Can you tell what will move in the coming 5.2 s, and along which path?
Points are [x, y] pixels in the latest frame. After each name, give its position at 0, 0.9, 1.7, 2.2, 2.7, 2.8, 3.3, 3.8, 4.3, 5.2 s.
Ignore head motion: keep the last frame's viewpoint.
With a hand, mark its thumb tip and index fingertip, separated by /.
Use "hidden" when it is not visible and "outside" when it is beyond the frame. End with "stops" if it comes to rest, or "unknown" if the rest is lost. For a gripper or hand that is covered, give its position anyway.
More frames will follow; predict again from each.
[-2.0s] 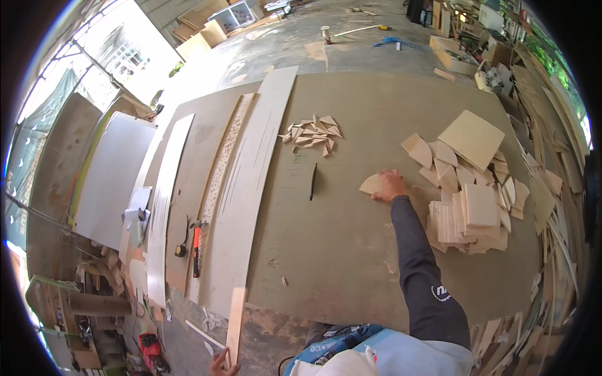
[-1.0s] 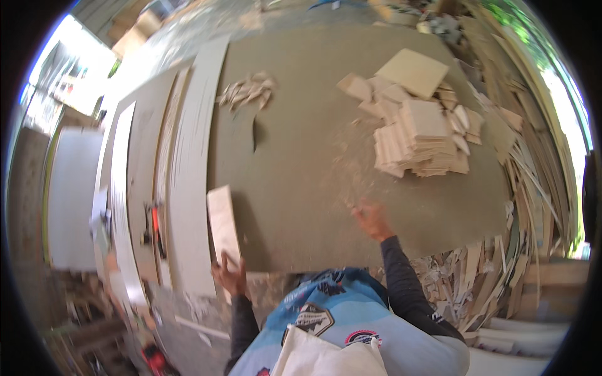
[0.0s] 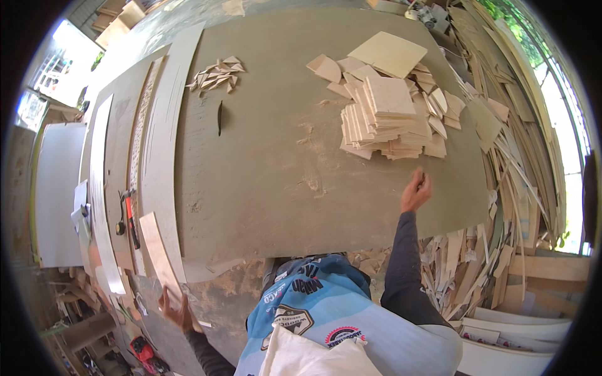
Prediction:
long rectangular plywood strip: [162, 260] [172, 221] stops
small square plywood piece: [435, 146] [444, 147] [258, 165] [253, 168] [282, 126] [255, 150] [247, 144] stops
left hand: [185, 296]/[164, 286] [185, 227]/[167, 232] [191, 228]/[169, 233] stops
right hand: [417, 168]/[414, 174] [427, 161]/[451, 160] [251, 179]/[267, 169] [255, 181]/[254, 157] [262, 143]/[283, 127] [249, 164]/[258, 139] [249, 157]/[245, 135] stops

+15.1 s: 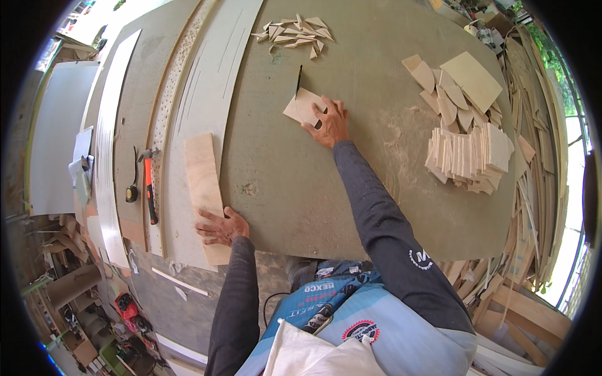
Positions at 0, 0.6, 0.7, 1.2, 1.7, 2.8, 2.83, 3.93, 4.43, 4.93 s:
small square plywood piece: [306, 109] [307, 109] [305, 109] [306, 104] [306, 96] [309, 109] stops
right hand: [305, 127]/[314, 106] [308, 126]/[315, 105] [308, 127]/[314, 106] [308, 122]/[315, 102] [308, 115]/[315, 95] [314, 130]/[314, 107] stops

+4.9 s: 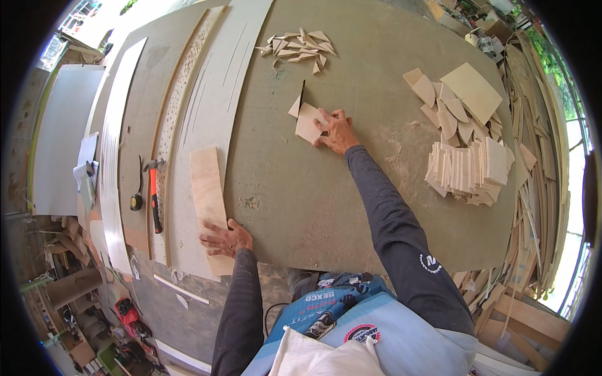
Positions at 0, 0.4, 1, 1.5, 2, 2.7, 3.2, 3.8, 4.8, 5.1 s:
right hand: [317, 145]/[314, 123] [318, 139]/[314, 121] [314, 145]/[314, 123] [313, 140]/[314, 121] [319, 136]/[314, 122] [320, 131]/[315, 120] stops

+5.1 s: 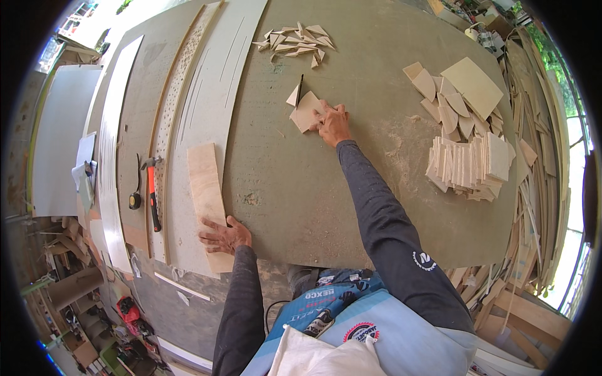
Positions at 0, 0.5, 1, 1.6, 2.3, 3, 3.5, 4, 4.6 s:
small square plywood piece: [308, 113] [307, 110] [307, 109] [307, 107] [310, 103] [315, 96] [311, 109] stops
right hand: [315, 126]/[313, 114] [314, 125]/[313, 112] [312, 124]/[313, 110] [312, 120]/[313, 108] [315, 116]/[314, 104] [322, 112]/[320, 94] [316, 125]/[314, 107] stops

